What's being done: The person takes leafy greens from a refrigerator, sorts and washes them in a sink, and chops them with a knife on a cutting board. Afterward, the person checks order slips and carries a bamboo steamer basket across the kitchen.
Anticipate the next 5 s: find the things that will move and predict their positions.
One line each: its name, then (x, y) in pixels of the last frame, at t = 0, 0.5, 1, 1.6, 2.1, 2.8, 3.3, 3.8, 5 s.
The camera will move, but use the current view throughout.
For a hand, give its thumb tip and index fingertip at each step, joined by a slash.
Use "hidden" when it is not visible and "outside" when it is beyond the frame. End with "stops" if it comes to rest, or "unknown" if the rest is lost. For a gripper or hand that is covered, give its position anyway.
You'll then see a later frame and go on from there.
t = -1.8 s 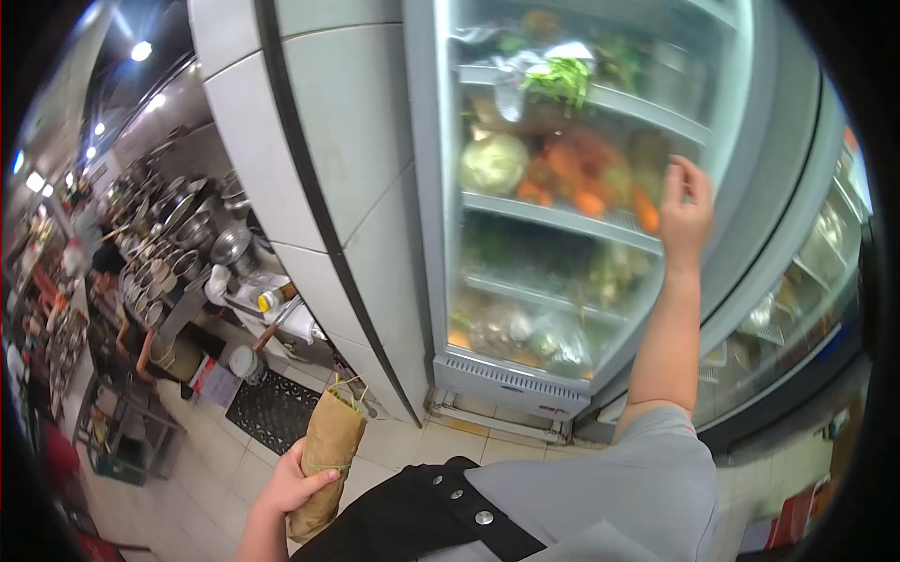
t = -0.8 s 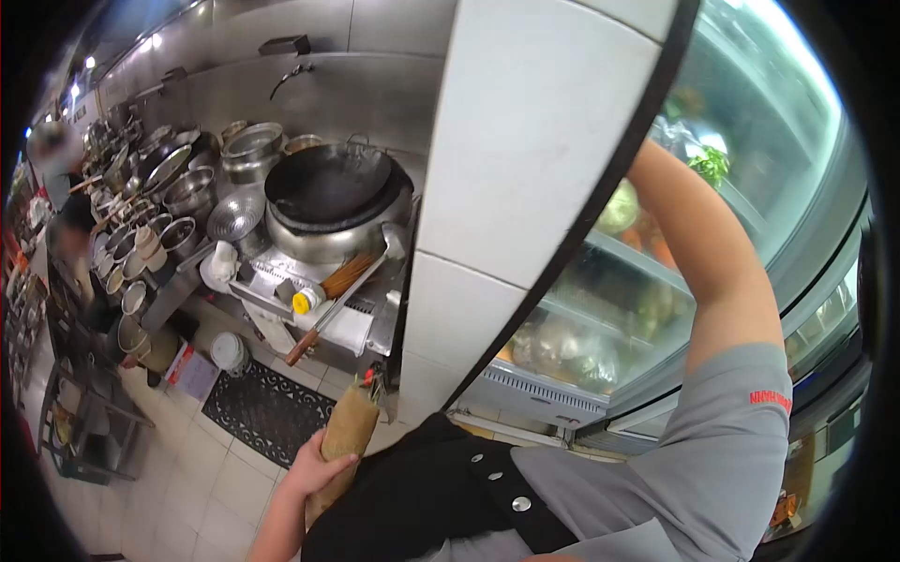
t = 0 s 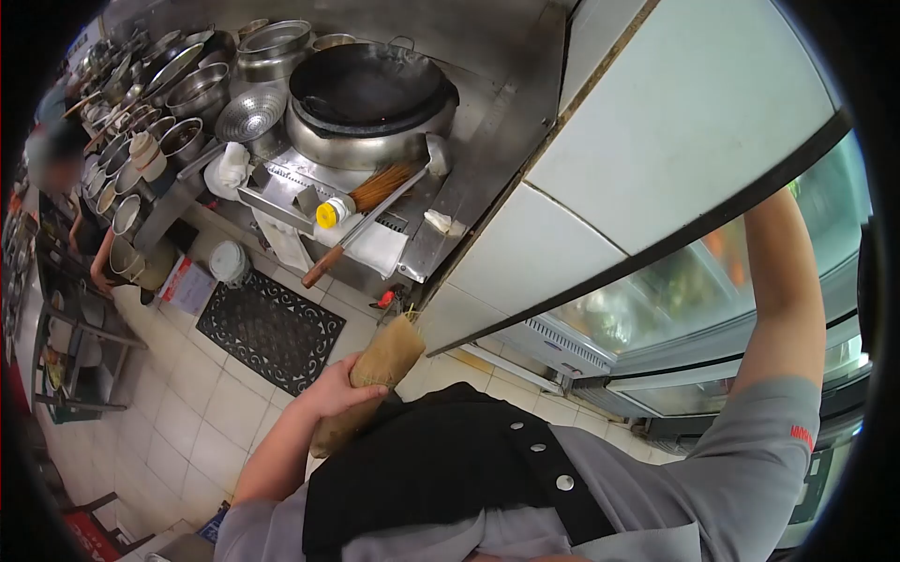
brown paper-wrapped bundle of greens: (368, 384) (380, 389) (466, 423) (673, 396) (801, 178) (757, 80) (757, 80) hidden hidden
glass refrigerator door: (682, 288) (691, 302) (754, 401) (814, 383) (814, 383) (814, 383) (814, 383) (752, 455) (685, 439)
left hand: (387, 393)/(373, 360) (400, 396)/(387, 367) (503, 453)/(488, 414) (717, 440)/(713, 402) (527, 359)/(522, 348) (490, 353)/(473, 340) (664, 382)/(661, 380) unknown
right hand: (717, 161)/(715, 140) (746, 214)/(753, 214) (773, 497)/(783, 497) (666, 480)/(702, 443) (829, 228)/(833, 210) (585, 377)/(588, 365) (701, 547)/(692, 546) (746, 502)/(739, 493) (732, 392)/(785, 406)

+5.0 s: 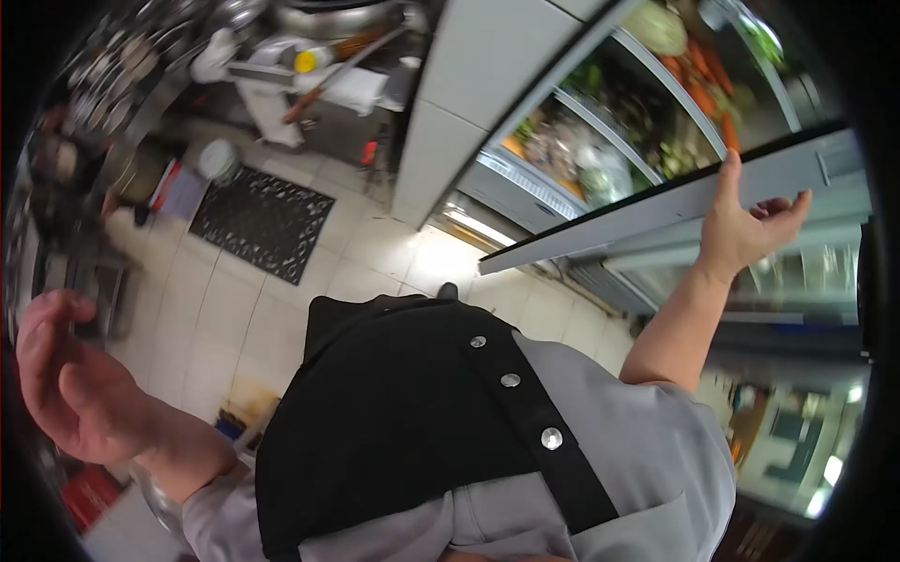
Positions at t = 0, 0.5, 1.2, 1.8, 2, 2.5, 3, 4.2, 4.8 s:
glass refrigerator door: (689, 204) (532, 182) hidden hidden hidden hidden hidden hidden hidden
right hand: (730, 153)/(799, 187) (793, 105)/(782, 104) outside outside (254, 549)/(252, 547) (211, 558)/(207, 557) (205, 543)/(202, 544) (197, 540)/(198, 542) (189, 537)/(189, 537)

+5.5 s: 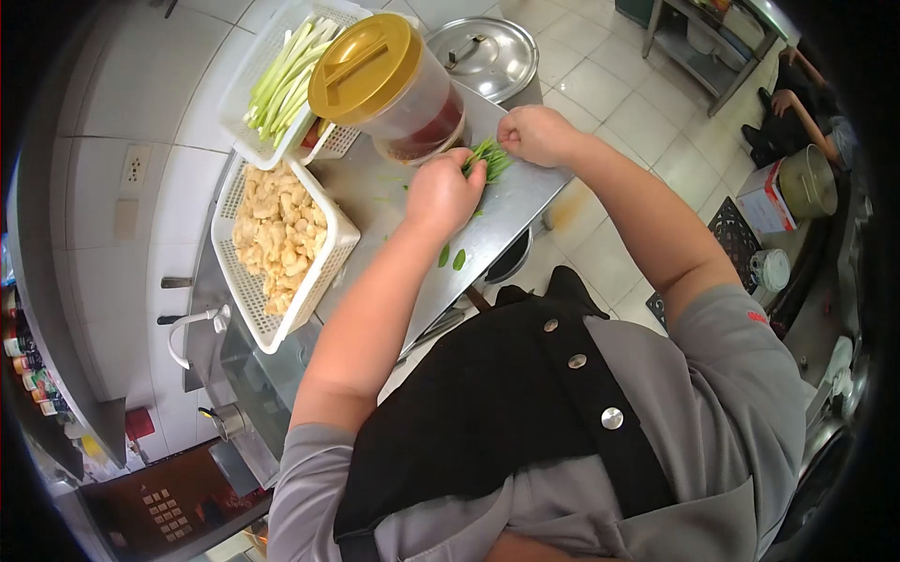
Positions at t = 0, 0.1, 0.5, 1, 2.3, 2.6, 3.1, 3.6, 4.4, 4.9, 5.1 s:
bunch of green leaves: (478, 166) (483, 165) (474, 166) (472, 177) (472, 181) (476, 180) (417, 171) (304, 336) (296, 496) (279, 496) (267, 497)
left hand: (481, 166)/(468, 161) (489, 168)/(475, 164) (466, 143)/(457, 141) (462, 172)/(454, 166) (477, 203)/(471, 152) (474, 196)/(472, 165) (429, 197)/(416, 180) (292, 318)/(297, 306) (280, 493)/(284, 488) (267, 491)/(272, 490) (259, 492)/(264, 491)
right hand: (510, 143)/(509, 140) (511, 145)/(509, 141) (514, 136)/(512, 134) (482, 181)/(478, 155) (495, 180)/(492, 171) (498, 181)/(491, 168) (537, 158)/(533, 137) (452, 256)/(433, 213) (290, 408)/(298, 406) (241, 382)/(248, 379) (225, 365)/(230, 364)

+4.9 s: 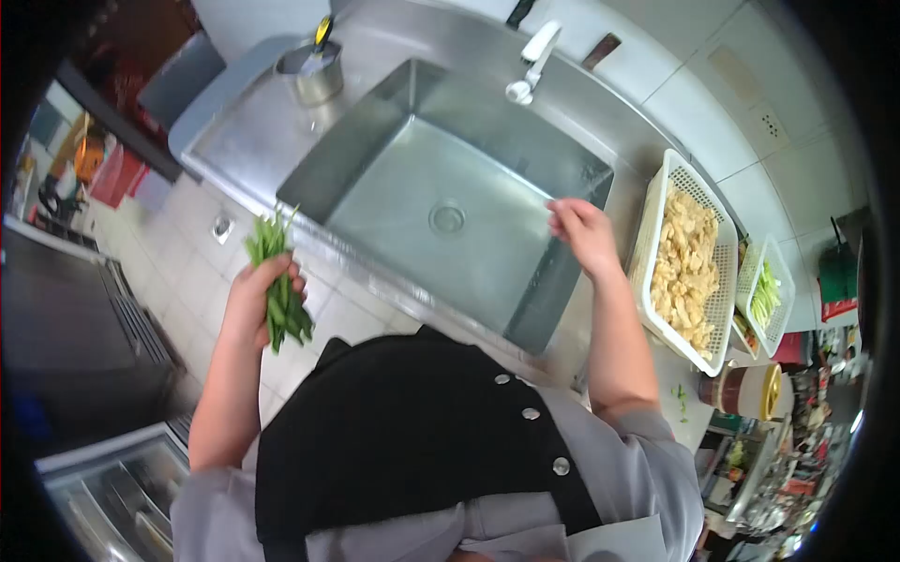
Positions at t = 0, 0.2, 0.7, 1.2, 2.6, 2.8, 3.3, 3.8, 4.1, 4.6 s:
bunch of green leaves: (278, 281) (252, 243) (237, 173) (248, 162) (497, 112) (492, 111) (492, 110) (498, 116) stops
left hand: (283, 251)/(290, 263) (260, 223)/(266, 232) (247, 168)/(251, 173) (260, 155)/(263, 161) (510, 97)/(514, 106) (510, 101)/(512, 108) (507, 96)/(510, 105) (510, 99)/(513, 107) stops
right hand: (558, 205)/(550, 210) (515, 125)/(507, 130) (519, 84)/(518, 98) (514, 89)/(522, 102) (522, 96)/(519, 101) stops

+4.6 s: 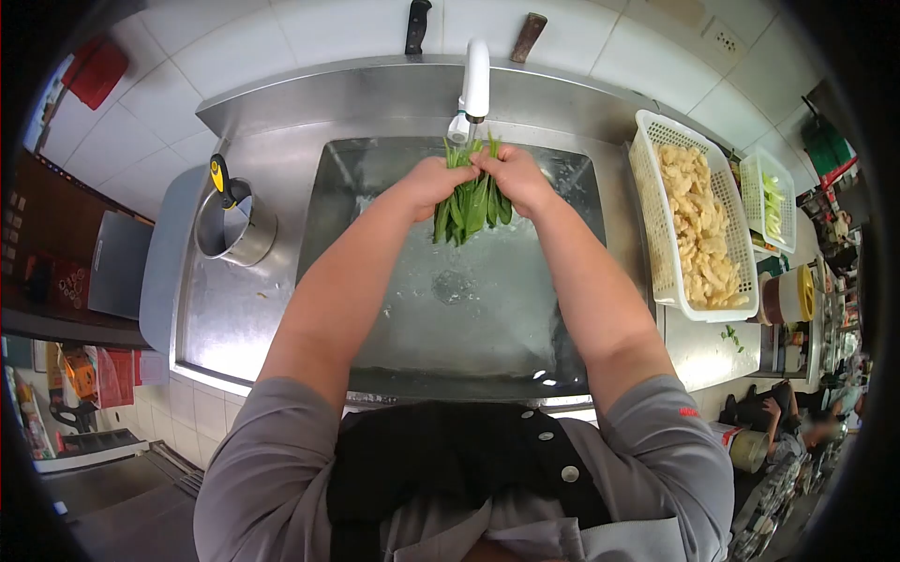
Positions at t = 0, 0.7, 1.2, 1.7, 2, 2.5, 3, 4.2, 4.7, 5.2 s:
bunch of green leaves: (471, 191) (473, 190) (474, 190) (470, 190) (474, 188) (479, 198) (479, 189) (471, 188) (452, 180) (453, 188)
left hand: (475, 169)/(478, 175) (473, 160)/(479, 167) (471, 158)/(477, 165) (475, 156)/(479, 163) (476, 156)/(477, 166) (471, 143)/(486, 159) (472, 154)/(484, 154) (467, 168)/(475, 171) (464, 158)/(467, 163) (471, 174)/(468, 168)
right hand: (473, 155)/(471, 162) (479, 151)/(479, 159) (481, 148)/(480, 157) (475, 147)/(471, 157) (487, 143)/(483, 149) (466, 162)/(461, 166) (477, 161)/(475, 161) (476, 142)/(470, 152) (452, 125)/(450, 137) (461, 154)/(455, 159)

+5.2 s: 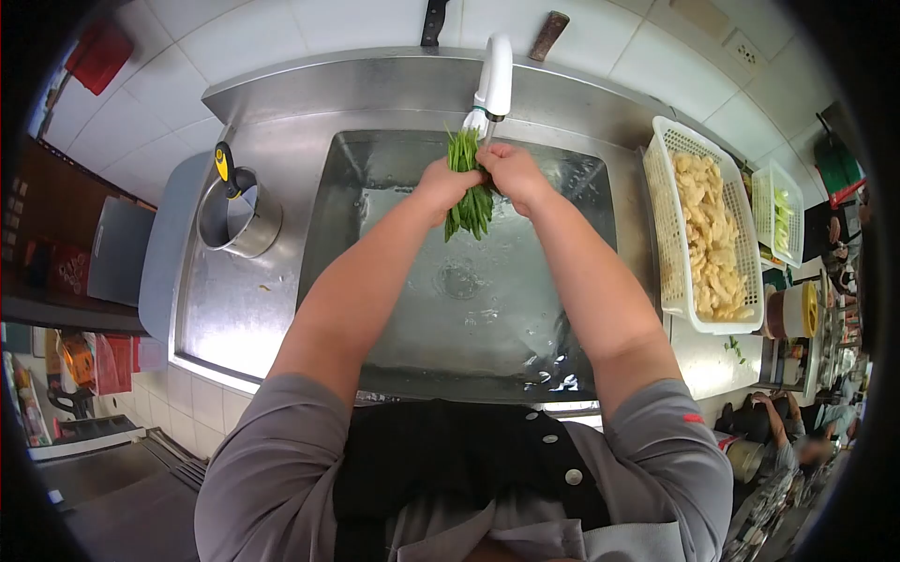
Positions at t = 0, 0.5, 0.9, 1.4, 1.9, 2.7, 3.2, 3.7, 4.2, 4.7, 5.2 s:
bunch of green leaves: (467, 185) (469, 185) (472, 202) (462, 189) (463, 197) (466, 185) (482, 175) (478, 176) (466, 184) (488, 179) (447, 186)
left hand: (486, 172)/(482, 166) (490, 174)/(485, 167) (487, 204)/(487, 192) (477, 170)/(481, 166) (485, 188)/(485, 179) (477, 158)/(477, 158) (476, 147)/(491, 147) (470, 152)/(479, 151) (484, 169)/(483, 168) (509, 168)/(504, 171) (466, 177)/(461, 178)
right hand: (477, 151)/(470, 156) (483, 164)/(476, 177) (484, 147)/(484, 155) (481, 163)/(486, 169) (482, 144)/(489, 146) (472, 174)/(481, 169) (489, 171)/(485, 161) (484, 173)/(482, 159) (488, 169)/(482, 163) (510, 117)/(501, 122) (464, 121)/(485, 138)

